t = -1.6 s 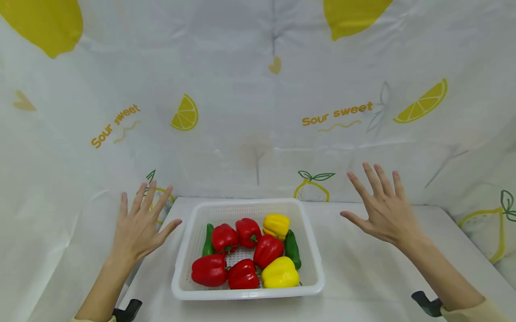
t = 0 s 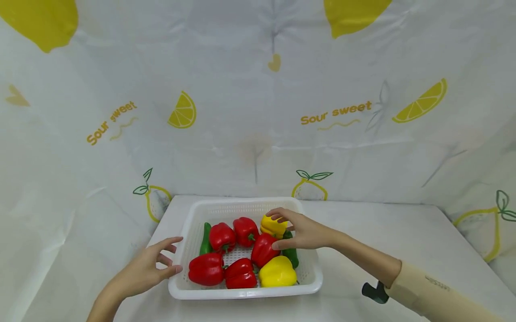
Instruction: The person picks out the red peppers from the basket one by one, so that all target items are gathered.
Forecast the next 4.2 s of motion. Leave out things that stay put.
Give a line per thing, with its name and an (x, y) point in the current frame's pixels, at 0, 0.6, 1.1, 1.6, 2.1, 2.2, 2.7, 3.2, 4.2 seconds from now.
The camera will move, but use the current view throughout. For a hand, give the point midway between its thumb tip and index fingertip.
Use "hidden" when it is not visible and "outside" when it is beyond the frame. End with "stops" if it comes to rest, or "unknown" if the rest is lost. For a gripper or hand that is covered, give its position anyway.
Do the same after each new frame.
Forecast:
red bell pepper: (264, 250) (264, 250) (262, 249) (263, 249) (264, 244) (264, 241) (272, 227) (288, 214) (311, 209)
right hand: (275, 232) (265, 243) (266, 251) (268, 250) (270, 243) (270, 241) (280, 223) (293, 212) (319, 205)

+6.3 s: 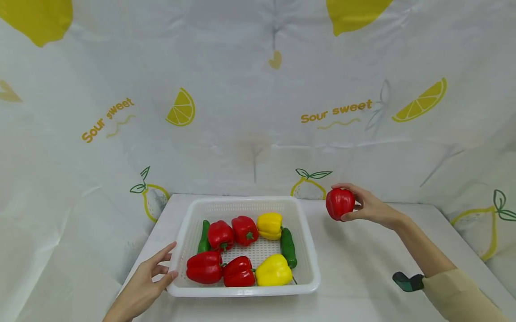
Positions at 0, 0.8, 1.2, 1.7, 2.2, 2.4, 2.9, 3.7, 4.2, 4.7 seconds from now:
red bell pepper: (339, 203) (339, 214) (338, 215) stops
right hand: (344, 205) (343, 214) (344, 215) (346, 213) (346, 204) (343, 200) (324, 197) (286, 200) (261, 205) (249, 215)

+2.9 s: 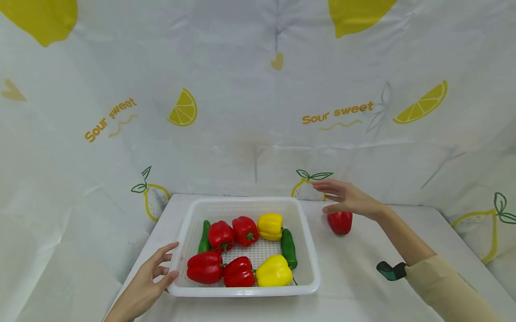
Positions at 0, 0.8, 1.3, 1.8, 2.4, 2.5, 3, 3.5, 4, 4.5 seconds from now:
red bell pepper: (245, 230) (245, 230) (245, 230) (245, 230) (245, 232) (245, 233) (245, 237) (245, 231) (254, 214) (280, 212)
right hand: (325, 198) (287, 200) (261, 205) (250, 215) (244, 228) (244, 229) (247, 235) (248, 229) (256, 210) (282, 208)

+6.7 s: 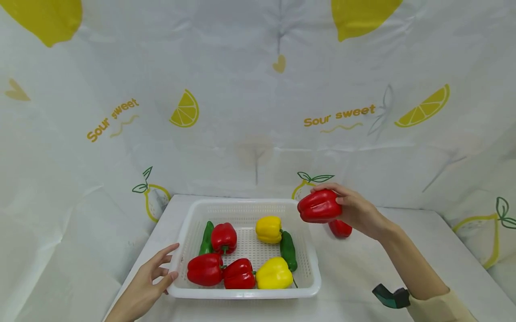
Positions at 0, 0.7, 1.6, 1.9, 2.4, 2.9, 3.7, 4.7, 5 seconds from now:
red bell pepper: (320, 207) (326, 205) (335, 204) (342, 203) (360, 198) (368, 204) (367, 218) (364, 221) (364, 222)
right hand: (329, 200) (336, 200) (338, 204) (345, 205) (365, 198) (372, 206) (371, 218) (367, 220) (371, 215)

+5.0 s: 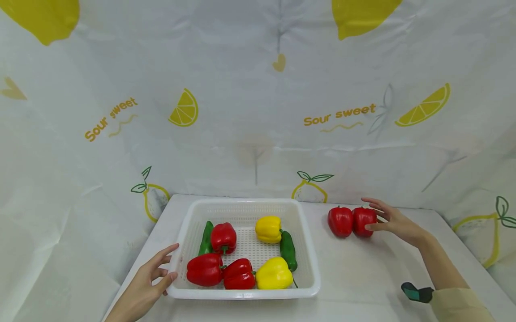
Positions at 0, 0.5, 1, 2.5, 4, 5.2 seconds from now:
right hand: (371, 214) (369, 205) (353, 203) (290, 214) (239, 265) (242, 277)

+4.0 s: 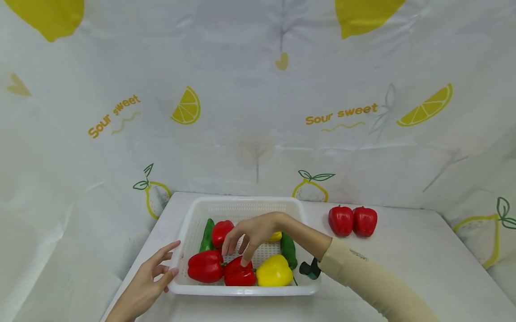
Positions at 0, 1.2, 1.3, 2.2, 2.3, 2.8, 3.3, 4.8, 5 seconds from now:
red bell pepper: (240, 273) (242, 273) (243, 273) (255, 250) (258, 248) (276, 229) (288, 221) (296, 210) (297, 210)
right hand: (239, 263) (243, 275) (243, 274) (259, 245) (262, 243) (278, 225) (291, 215) (301, 201) (302, 200)

